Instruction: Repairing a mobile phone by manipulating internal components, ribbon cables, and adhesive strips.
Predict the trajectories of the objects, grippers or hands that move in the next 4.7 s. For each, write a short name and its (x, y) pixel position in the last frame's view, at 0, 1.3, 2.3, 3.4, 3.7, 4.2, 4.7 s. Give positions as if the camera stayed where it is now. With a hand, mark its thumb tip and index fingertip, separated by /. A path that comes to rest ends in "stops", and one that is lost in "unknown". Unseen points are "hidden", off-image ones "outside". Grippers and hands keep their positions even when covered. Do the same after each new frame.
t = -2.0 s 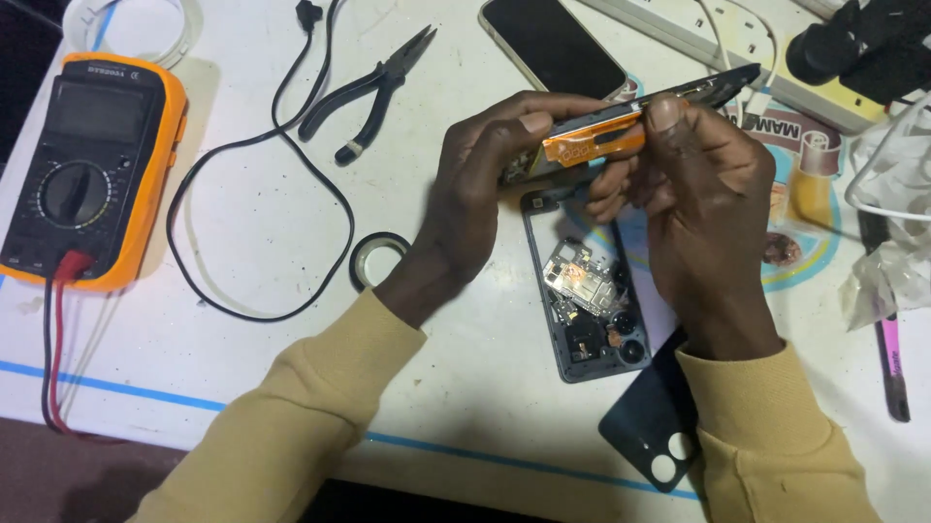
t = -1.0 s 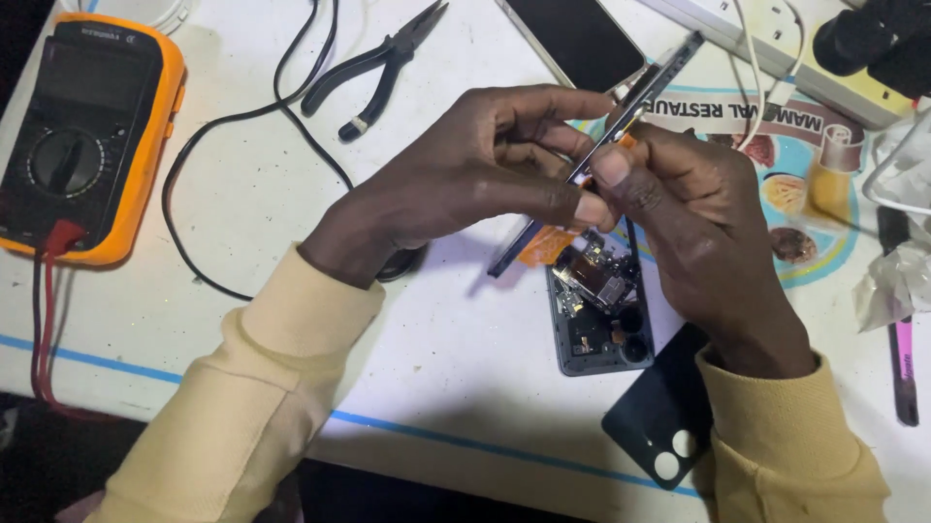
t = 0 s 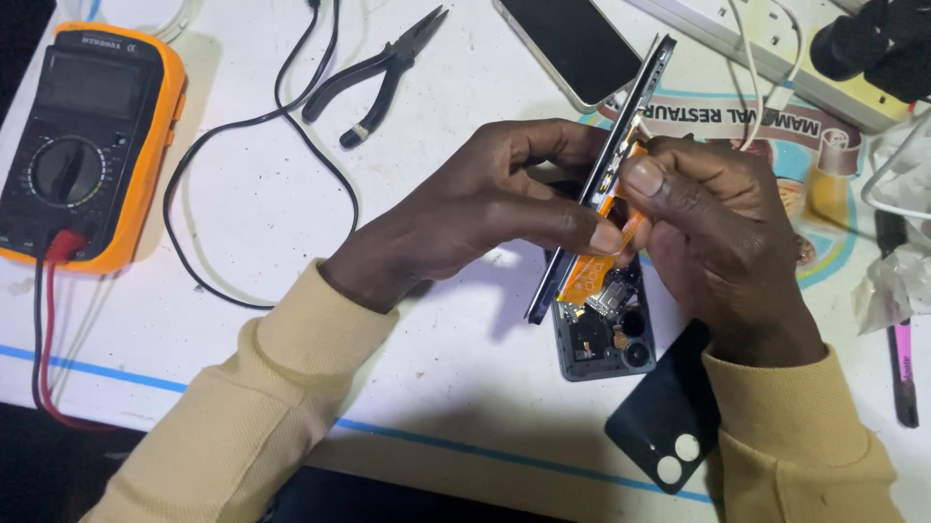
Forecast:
opened phone chassis with orange battery tab: (602, 180) (607, 198) (606, 208) (577, 143) (567, 130) (620, 104) (620, 113)
left hand: (614, 241)/(641, 175) (623, 248)/(639, 159) (636, 256)/(627, 188) (612, 167)/(604, 104) (596, 174)/(598, 69) (641, 217)/(599, 63) (608, 208)/(610, 70)
right hand: (638, 175)/(631, 227) (624, 173)/(645, 216) (616, 187)/(651, 251) (645, 170)/(624, 210) (602, 200)/(636, 240) (631, 158)/(653, 204) (620, 162)/(612, 180)

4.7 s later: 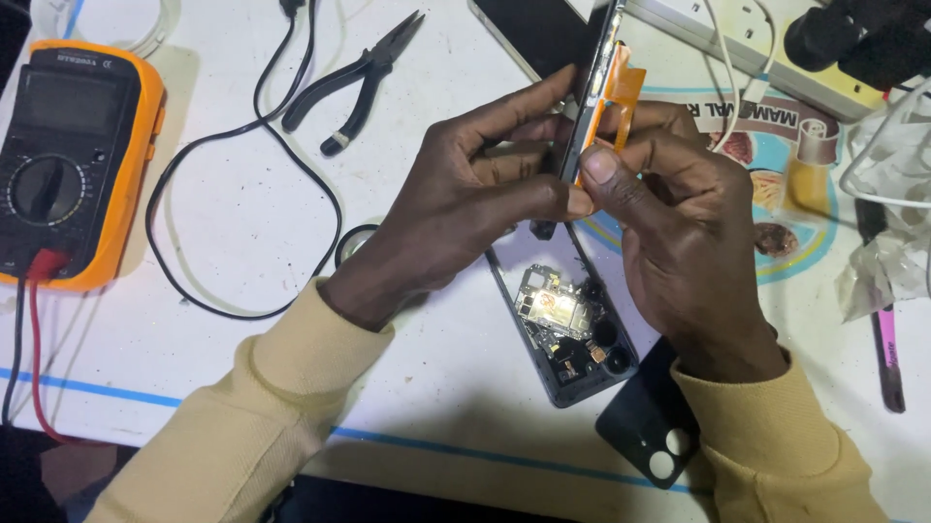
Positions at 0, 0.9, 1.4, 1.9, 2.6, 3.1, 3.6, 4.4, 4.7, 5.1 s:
opened phone chassis with orange battery tab: (589, 113) (623, 93) (588, 96) (613, 94) (609, 132) (603, 131) (595, 130) (604, 143) (604, 142) (612, 133)
left hand: (581, 208)/(580, 71) (570, 128)/(593, 97) (556, 110)/(566, 90) (559, 102)/(481, 59) (563, 123)/(556, 140) (563, 111)/(557, 141) (560, 126)/(541, 164) (573, 148)/(581, 165) (577, 145)/(581, 173) (548, 122)/(571, 133)
right hand: (591, 162)/(585, 180) (603, 139)/(574, 145) (686, 95)/(677, 141) (672, 99)/(668, 101) (640, 171)/(661, 126) (654, 134)/(631, 132) (652, 127)/(630, 130) (660, 141)/(634, 133) (664, 138)/(640, 132) (771, 100)/(754, 71)

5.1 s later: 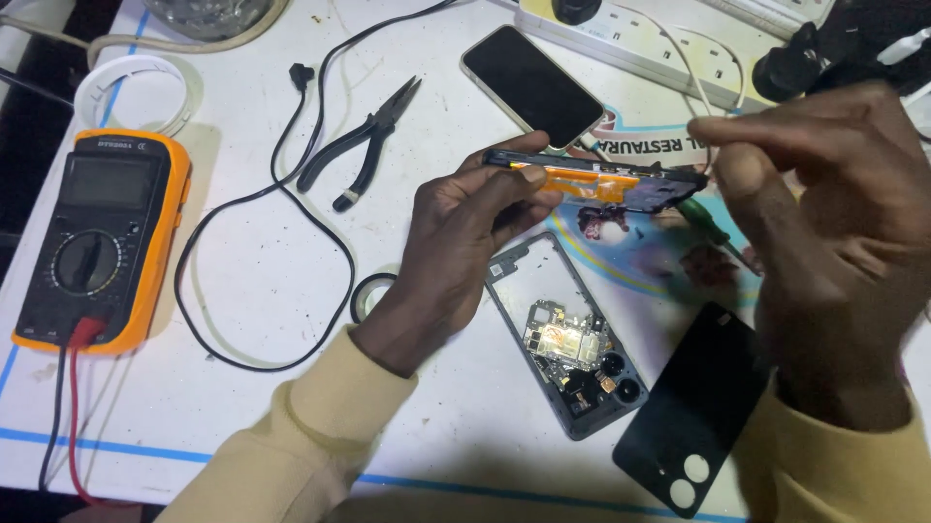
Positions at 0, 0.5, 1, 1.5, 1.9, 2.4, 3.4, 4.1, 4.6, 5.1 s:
opened phone chassis with orange battery tab: (596, 180) (586, 177) (589, 186) (573, 196) (563, 202) (564, 192) (570, 185) (572, 179) (571, 165) (585, 153)
green and black screwdriver: (707, 225) (707, 225) (699, 202) (749, 232) (700, 241) (685, 233) (668, 216) (702, 217) (731, 251) (636, 219)
left hand: (537, 174)/(559, 182) (533, 175)/(549, 168) (526, 182)/(540, 206) (515, 183)/(532, 203) (515, 175)/(524, 223) (519, 162)/(536, 195) (516, 169)/(530, 207) (514, 163)/(535, 213) (508, 158)/(529, 171) (533, 157)/(560, 173)
right hand: (733, 149)/(716, 123) (679, 201)/(661, 175) (700, 212)/(717, 211) (659, 200)/(718, 206) (627, 222)/(677, 216) (615, 213)/(664, 209) (672, 192)/(665, 208) (737, 187)/(734, 204) (664, 191)/(691, 187) (601, 179)/(590, 162)

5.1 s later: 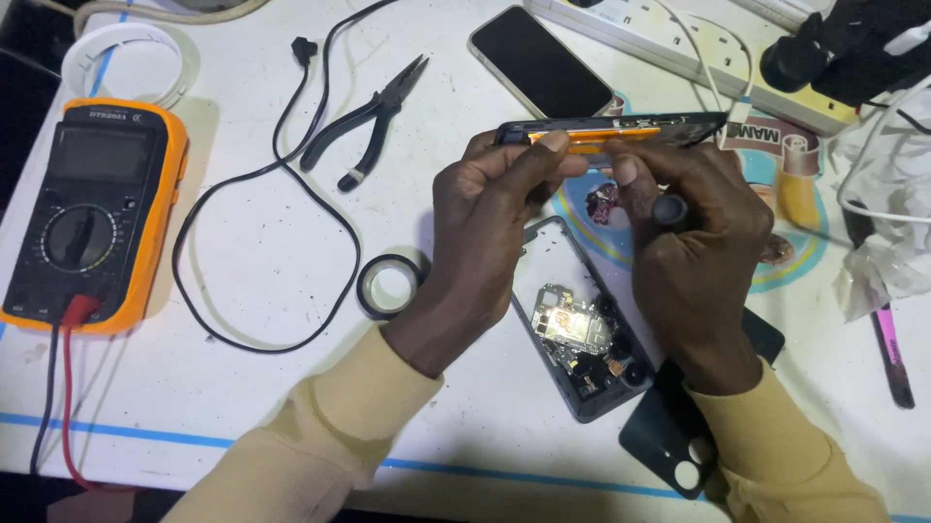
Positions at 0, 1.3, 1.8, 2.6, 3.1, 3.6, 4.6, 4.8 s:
opened phone chassis with orange battery tab: (611, 135) (645, 140) (601, 131) (579, 134) (624, 152) (631, 158) (597, 179) (607, 203)
green and black screwdriver: (662, 203) (759, 204) (703, 246) (712, 248) (679, 273) (686, 290) (681, 286) (733, 280)
left hand: (559, 138)/(583, 156) (617, 156)/(663, 157) (613, 226)/(655, 175) (613, 227)/(593, 105) (637, 238)/(622, 113) (642, 240)/(608, 104) (617, 310)/(628, 190) (623, 343)/(649, 185)
right hand: (627, 162)/(615, 145) (642, 181)/(674, 167) (613, 182)/(615, 161) (596, 208)/(607, 193) (612, 224)/(632, 229) (622, 230)/(636, 235) (593, 258)/(612, 277) (622, 273)/(642, 298)

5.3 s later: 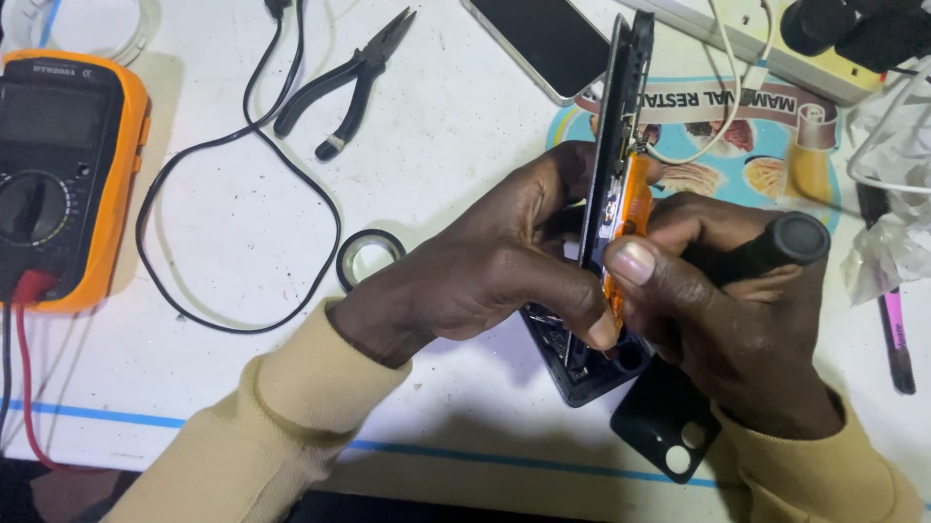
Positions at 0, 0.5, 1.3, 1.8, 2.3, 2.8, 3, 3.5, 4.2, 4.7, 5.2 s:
opened phone chassis with orange battery tab: (617, 182) (514, 155) (548, 192) (552, 193) (563, 180) (562, 183) (558, 183) (557, 183) (581, 190) (552, 186) (569, 228)
green and black screwdriver: (742, 259) (879, 191) (657, 244) (648, 233) (635, 231) (665, 228) (663, 243) (655, 256) (694, 269) (604, 242) (596, 266)
left hand: (600, 332)/(643, 206) (563, 241)/(611, 99) (536, 101)/(577, 141) (563, 118)/(565, 170) (578, 128)/(576, 154) (569, 130)/(590, 159) (573, 126)/(577, 173) (568, 130)/(579, 161) (610, 155)/(613, 129) (619, 109)/(570, 155) (655, 132)/(600, 173)
right hand: (624, 244)/(632, 288) (844, 137)/(846, 191) (595, 227)/(587, 206) (569, 229)/(575, 225) (585, 229)/(590, 231) (588, 218)/(577, 201) (570, 235)/(574, 206) (575, 231)/(584, 235) (592, 246)/(598, 245) (564, 246)/(553, 250) (558, 285)/(561, 300)

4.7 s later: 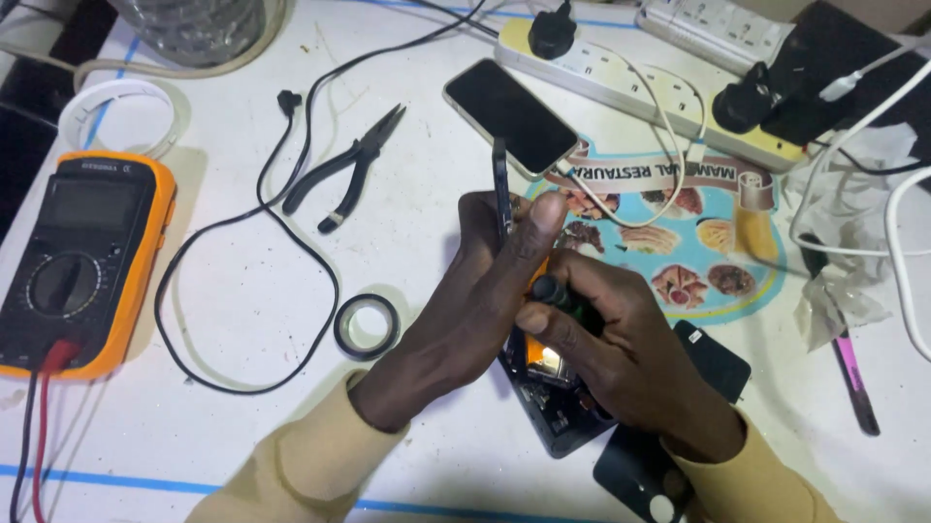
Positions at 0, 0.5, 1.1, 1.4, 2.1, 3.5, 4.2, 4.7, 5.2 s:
opened phone chassis with orange battery tab: (514, 254) (530, 289) (517, 256) (429, 220) (442, 215) (522, 239) (563, 290) (545, 303) (559, 268)
green and black screwdriver: (561, 299) (557, 320) (652, 158) (534, 114) (550, 110) (569, 280) (621, 325) (619, 341) (615, 278)
left hand: (553, 199)/(532, 226) (582, 216)/(559, 240) (504, 187)/(521, 209) (412, 91)/(467, 140) (408, 144)/(488, 122) (535, 191)/(536, 192) (582, 310)/(609, 249) (551, 332)/(603, 249) (571, 270)/(589, 232)
right hand: (526, 304)/(521, 306) (523, 337)/(530, 351) (596, 155)/(621, 203) (500, 155)/(533, 149) (511, 182)/(552, 146) (511, 291)/(538, 298) (565, 360)/(576, 388) (551, 369)/(595, 413) (567, 306)/(594, 349)

